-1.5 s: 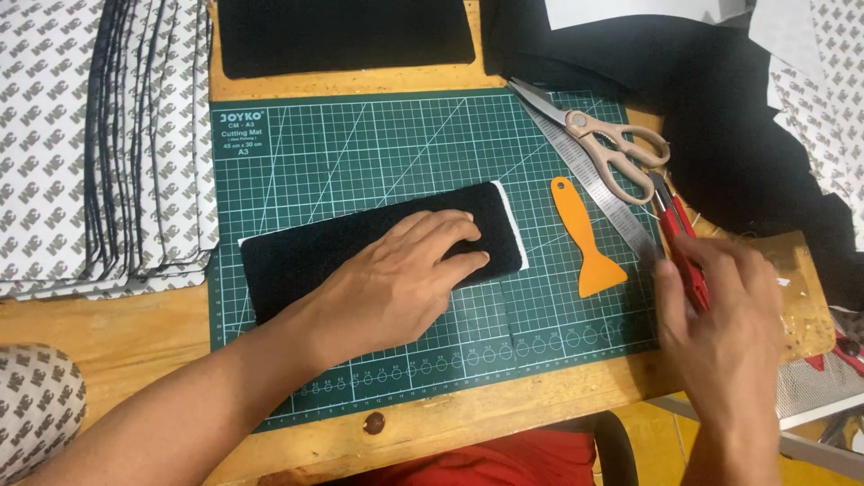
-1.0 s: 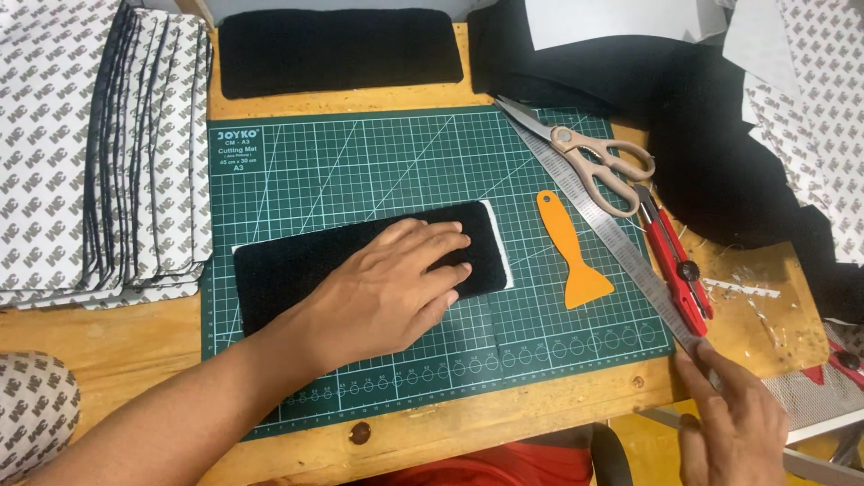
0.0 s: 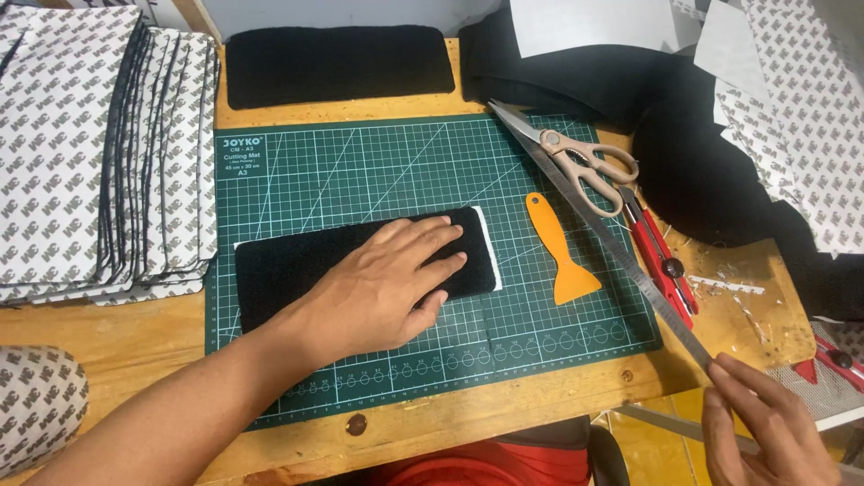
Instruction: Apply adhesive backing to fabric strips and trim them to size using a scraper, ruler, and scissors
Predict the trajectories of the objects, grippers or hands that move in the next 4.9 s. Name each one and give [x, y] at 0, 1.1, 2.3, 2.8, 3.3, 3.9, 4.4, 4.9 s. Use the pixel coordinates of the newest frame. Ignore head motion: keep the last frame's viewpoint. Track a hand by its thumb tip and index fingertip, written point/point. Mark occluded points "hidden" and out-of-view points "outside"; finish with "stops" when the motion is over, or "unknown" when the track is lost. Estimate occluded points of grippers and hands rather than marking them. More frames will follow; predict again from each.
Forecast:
steel ruler: [610, 243] [514, 290] [481, 293] [481, 285] stops
left hand: [444, 296]/[464, 260] [452, 293]/[464, 242] [477, 284]/[471, 238] [482, 283]/[477, 242] [490, 292]/[479, 239] [492, 297]/[479, 242] stops
right hand: [711, 388]/[711, 369] outside/[559, 470] [484, 485]/[487, 446] [484, 476]/[491, 436] [497, 476]/[492, 434] [500, 467]/[488, 435] [510, 474]/[502, 419] [508, 438]/[513, 414]

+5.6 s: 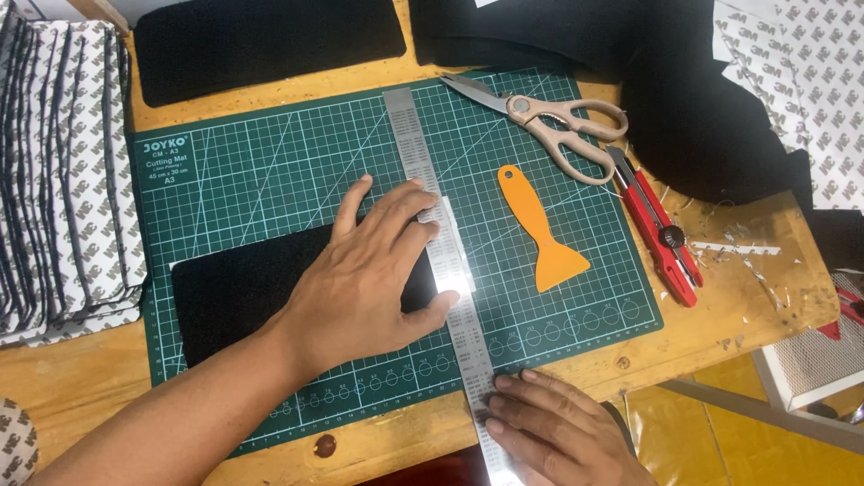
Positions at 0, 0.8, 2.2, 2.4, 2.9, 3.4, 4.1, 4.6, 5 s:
red utility knife: [657, 228] [657, 228] [670, 199] [684, 196] [535, 253] [488, 248] [471, 248] [464, 242] [467, 240]
right hand: [491, 450]/[485, 425] [542, 436]/[525, 408] [664, 237]/[715, 217] [675, 233]/[723, 218] [555, 312]/[562, 248] [495, 304]/[507, 238] [474, 307]/[482, 238] [465, 300]/[470, 232] [467, 312]/[471, 238]

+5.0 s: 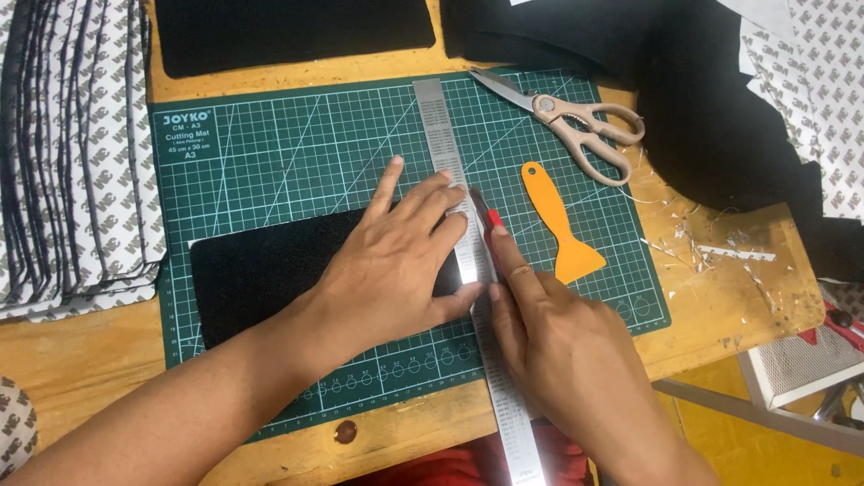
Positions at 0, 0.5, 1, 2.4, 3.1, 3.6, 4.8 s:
red utility knife: [495, 229] [505, 261] [517, 313] [496, 229] [505, 271] [622, 282] [565, 280]
thin white backing offcut: hidden hidden hidden hidden hidden [579, 256] [482, 235]
left hand: [486, 291]/[467, 222] [488, 293]/[467, 221] [485, 293]/[465, 224] [485, 293]/[466, 220] [484, 294]/[467, 220] [482, 290]/[463, 228] [479, 255]/[471, 250]
right hand: [492, 300]/[498, 228] [503, 343]/[507, 267] [514, 398]/[519, 325] [497, 292]/[506, 225] [505, 352]/[510, 277] [640, 336]/[653, 269] [603, 317]/[595, 292]

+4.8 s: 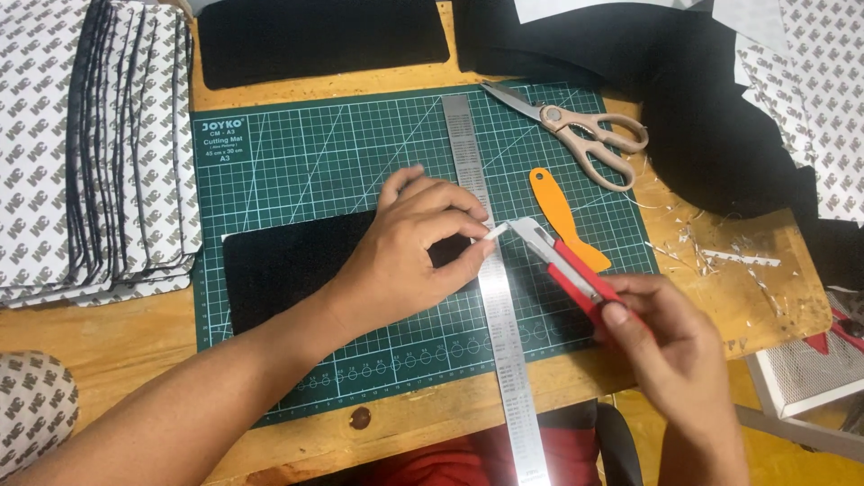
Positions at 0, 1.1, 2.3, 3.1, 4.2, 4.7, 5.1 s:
red utility knife: [572, 277] [615, 210] [625, 218] stops
thin white backing offcut: [494, 232] [484, 253] [847, 273] [752, 260] stops
left hand: [491, 251]/[484, 246] [493, 263]/[485, 261] [498, 265]/[490, 270] [481, 237]/[478, 237] [479, 273]/[442, 220] [478, 273]/[448, 215] [478, 271]/[452, 218]
right hand: [610, 314]/[603, 291] [642, 224]/[670, 199] [852, 302]/[845, 300] [759, 274]/[773, 256] [660, 348]/[662, 309] [700, 346]/[681, 303] [504, 464]/[520, 366]

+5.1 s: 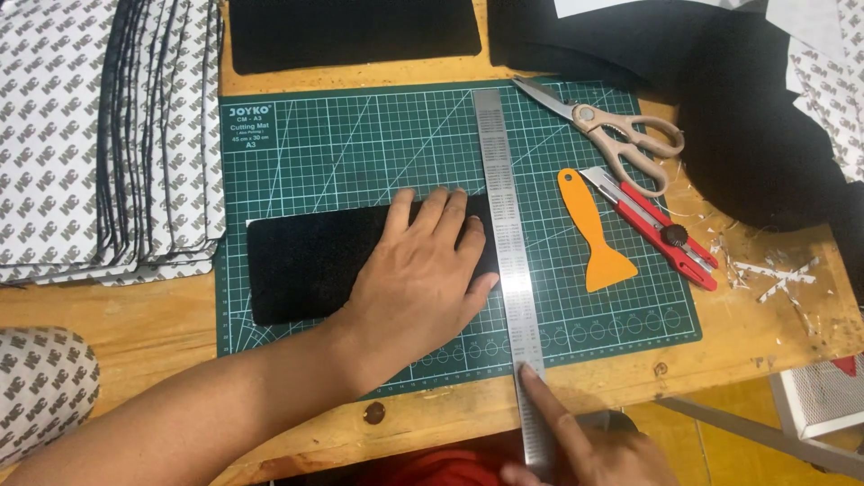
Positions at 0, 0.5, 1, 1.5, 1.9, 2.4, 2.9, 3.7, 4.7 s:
steel ruler: [514, 274] [561, 244] [564, 243] [565, 244] [557, 256] [540, 274] [529, 280] [513, 276] [517, 271]
black fabric strip with white backing: [373, 258] [395, 248] [446, 244] [450, 249] [451, 253] [448, 257] [451, 259] [469, 255] [476, 252]
left hand: [497, 276]/[473, 220] [485, 300]/[497, 253] [507, 319]/[492, 330] [461, 223]/[443, 193] [463, 232]/[447, 206] [466, 234]/[450, 208] [466, 229]/[453, 208] [500, 225]/[495, 177] [511, 231]/[501, 175]
right hand: [512, 472]/[533, 374] [616, 397]/[645, 349] [623, 384]/[668, 355] [620, 388]/[668, 351] [600, 411]/[622, 343] [584, 421]/[590, 352] [570, 438]/[585, 374] [549, 433]/[551, 367] [521, 447]/[558, 368]

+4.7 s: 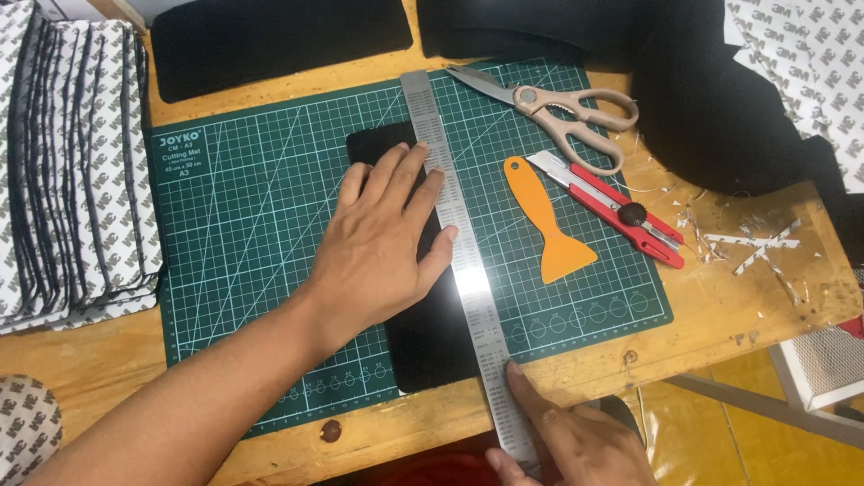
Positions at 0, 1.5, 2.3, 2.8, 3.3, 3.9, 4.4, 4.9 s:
red utility knife: [612, 208] [612, 208] [612, 208] [606, 205] [592, 199] [467, 157] [460, 154] [454, 151]
left hand: [452, 230]/[439, 172] [458, 235]/[439, 166] [468, 250]/[442, 166] stops
right hand: [489, 451]/[518, 367] [483, 467]/[510, 368] [510, 447]/[519, 367] [619, 241]/[651, 192] [590, 248]/[622, 181] [473, 201]/[478, 135] [464, 198]/[471, 136] [456, 204]/[464, 140]

